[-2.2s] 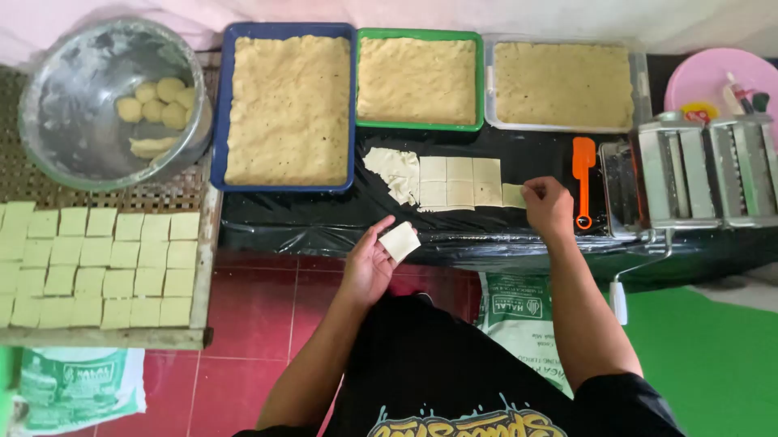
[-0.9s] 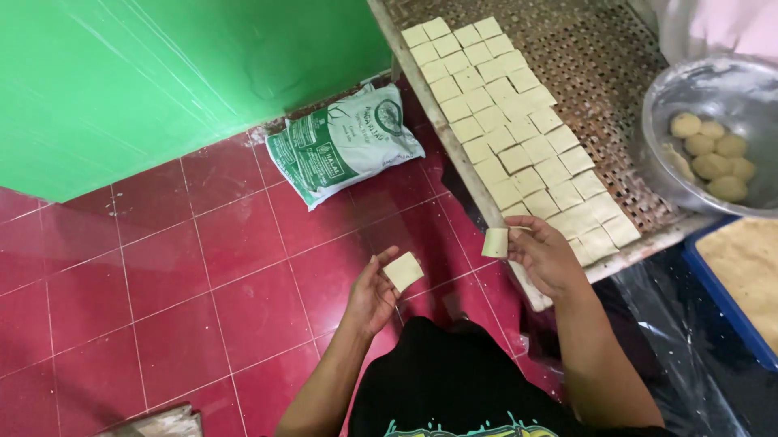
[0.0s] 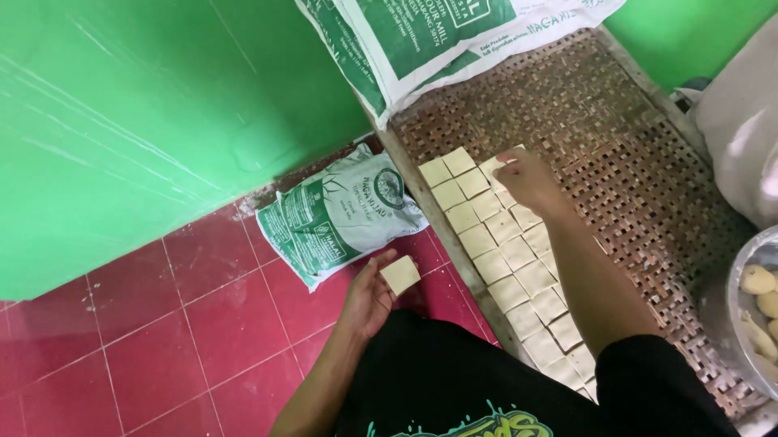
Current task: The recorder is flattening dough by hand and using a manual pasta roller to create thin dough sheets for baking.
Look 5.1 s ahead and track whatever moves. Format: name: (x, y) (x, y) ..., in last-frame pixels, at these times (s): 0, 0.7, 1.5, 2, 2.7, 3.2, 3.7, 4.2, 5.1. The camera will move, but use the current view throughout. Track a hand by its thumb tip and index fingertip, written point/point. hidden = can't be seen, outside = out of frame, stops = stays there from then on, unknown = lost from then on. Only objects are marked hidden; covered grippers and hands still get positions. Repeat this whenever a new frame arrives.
square dough piece: (400, 274) (364, 192) (401, 169) (411, 168) (420, 156) (431, 147) stops
left hand: (373, 259)/(395, 253) (353, 192)/(376, 193) (395, 177)/(407, 171) (401, 177)/(409, 166) (359, 191)/(367, 185) (382, 214)/(390, 211) (441, 288)/(447, 289) outside outside
right hand: (495, 173)/(501, 160) (489, 157)/(493, 148) (420, 192)/(427, 179) (428, 187)/(431, 187) (435, 169)/(443, 170) (470, 185)/(476, 183) (469, 303)/(461, 303) outside outside

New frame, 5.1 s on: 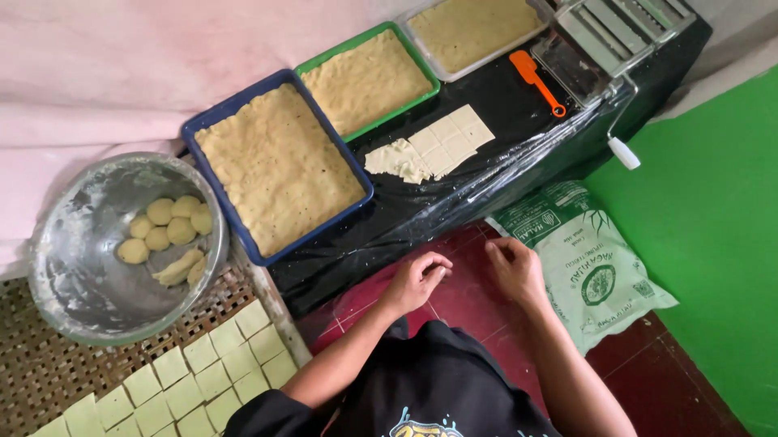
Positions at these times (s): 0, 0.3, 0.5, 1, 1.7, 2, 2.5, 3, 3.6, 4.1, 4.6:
square dough piece: (466, 118) (466, 118) (466, 118) (466, 118) (447, 145) (442, 170) (421, 199) (416, 253) (355, 434) outside outside
square dough piece: (479, 135) (479, 135) (479, 135) (479, 135) (479, 135) (479, 135) (479, 135) (450, 186) (345, 341) outside outside
left hand: (443, 268)/(448, 265) (424, 220)/(427, 217) (420, 205)/(422, 200) (415, 192)/(417, 189) (421, 162)/(414, 152) (412, 163)/(425, 153) (393, 201)/(400, 188) (388, 266)/(392, 247) outside outside outside
right hand: (490, 244)/(493, 245) (477, 152)/(476, 143) (454, 140)/(452, 131) (448, 143)/(447, 135) (451, 137)/(448, 130) (461, 141)/(456, 134) (460, 161)/(460, 151) (456, 185)/(454, 181) (341, 315)/(331, 313) outside outside

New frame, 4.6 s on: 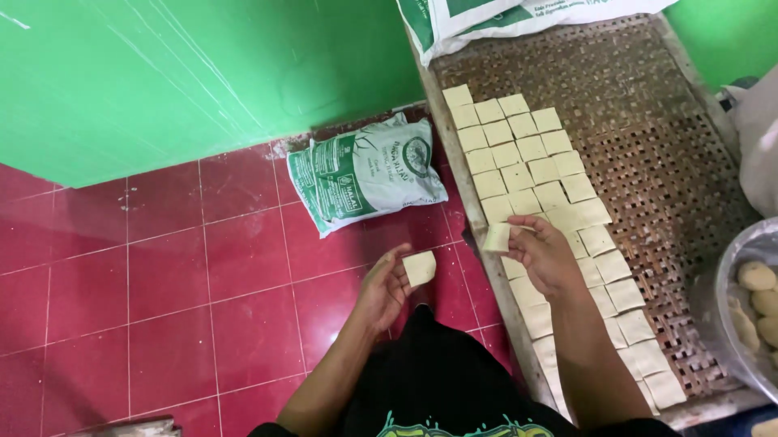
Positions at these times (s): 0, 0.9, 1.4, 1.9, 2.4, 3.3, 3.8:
square dough piece: (419, 268) (395, 137) (403, 125) (434, 122) (486, 103) (483, 117) (483, 117)
square dough piece: (496, 238) (445, 110) stops
left hand: (389, 254)/(409, 246) (372, 111)/(389, 114) (382, 100)/(398, 101) (418, 97)/(429, 94) (417, 93)/(427, 92) (405, 102)/(418, 103) (445, 192)/(447, 186)
right hand: (515, 232)/(510, 222) (445, 95)/(450, 88) (447, 87)/(455, 78) (443, 114)/(442, 115) (481, 95)/(487, 99) (498, 104)/(502, 97) (473, 227)/(482, 243)

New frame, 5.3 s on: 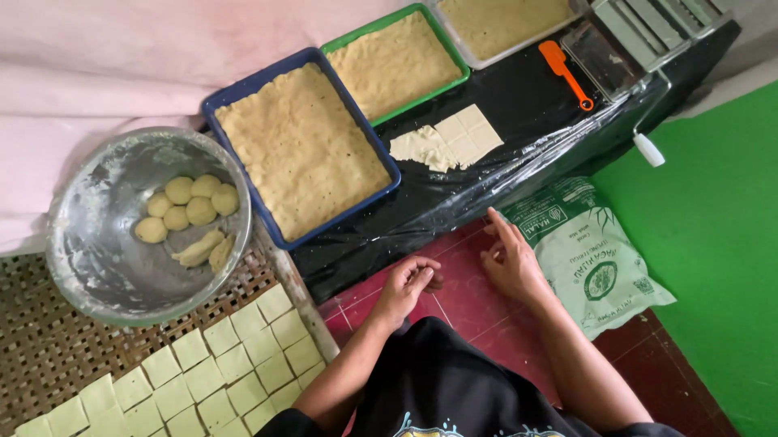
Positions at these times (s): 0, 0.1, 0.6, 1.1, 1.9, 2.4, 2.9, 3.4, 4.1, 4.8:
square dough piece: (470, 118) (470, 118) (470, 118) (470, 118) (457, 137) (445, 166) (463, 199) (449, 282) outside outside
square dough piece: (484, 138) (484, 138) (484, 138) (484, 138) (484, 138) (484, 138) (486, 147) (470, 195) outside outside
left hand: (431, 270)/(437, 268) (428, 254)/(435, 251) (433, 206)/(437, 204) (440, 184)/(444, 181) (420, 147)/(438, 136) (416, 176)/(426, 164) (432, 214)/(436, 199) (418, 292)/(421, 269) outside outside
right hand: (485, 254)/(490, 210) (488, 213)/(487, 195) (463, 142)/(458, 129) (456, 139)/(458, 132) (467, 131)/(460, 128) (473, 148)/(472, 137) (477, 161)/(478, 156) (463, 183)/(457, 177) outside outside

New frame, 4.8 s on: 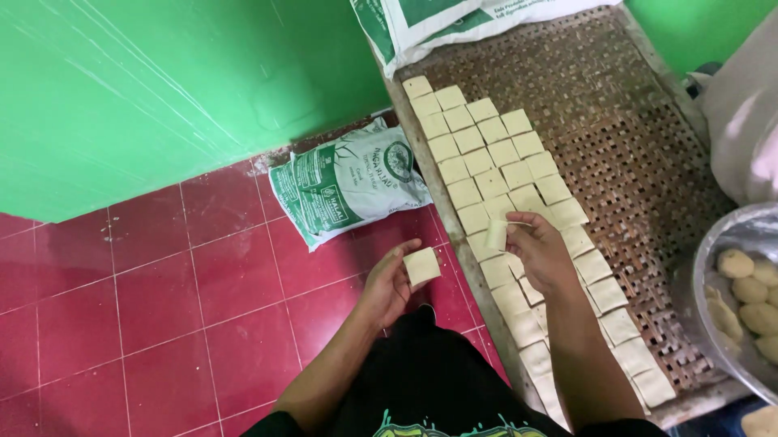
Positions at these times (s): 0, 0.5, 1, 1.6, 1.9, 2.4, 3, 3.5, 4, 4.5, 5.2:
square dough piece: (422, 266) (391, 176) (374, 123) (393, 103) (411, 100) (429, 105) (453, 89) (473, 87) stops
square dough piece: (496, 234) (460, 102) (431, 94) (432, 79) (432, 79) (432, 79) (432, 79) (432, 79) (432, 79) (432, 79) hidden
left hand: (398, 249)/(419, 243) (371, 157)/(389, 155) (357, 100)/(375, 103) (378, 83)/(395, 86) (401, 85)/(410, 79) (415, 86)/(427, 77) (391, 85)/(400, 79) (393, 90)/(402, 86) (419, 172)/(426, 180) (442, 311)/(436, 311) outside
right hand: (511, 227)/(509, 217) (452, 118)/(461, 105) (434, 91)/(442, 82) (440, 79)/(443, 75) (420, 104)/(426, 94) (435, 99)/(437, 104) (458, 84)/(463, 84) (466, 80)/(473, 74) (459, 220)/(460, 209) (443, 336)/(442, 348) outside

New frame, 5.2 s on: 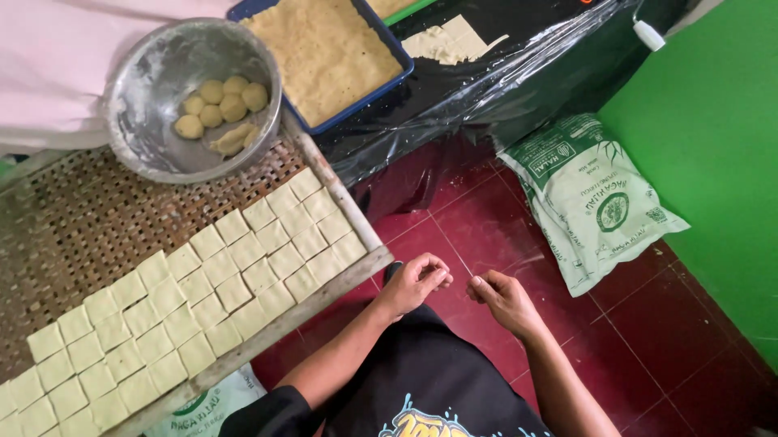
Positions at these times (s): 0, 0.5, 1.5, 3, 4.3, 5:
square dough piece: (457, 29) (457, 29) (457, 29) (440, 45) (432, 61) (451, 128)
square dough piece: (470, 47) (470, 47) (470, 47) (470, 47) (470, 47) (450, 97)
left hand: (444, 272)/(446, 272) (448, 157)/(451, 156) (439, 97)/(440, 98) (426, 95)/(426, 94) (398, 93)/(405, 86) (413, 164)/(414, 150)
right hand: (474, 278)/(473, 290) (480, 138)/(482, 135) (440, 65)/(435, 57) (448, 56)/(449, 54) (450, 79)/(452, 77) (451, 81)/(443, 82)

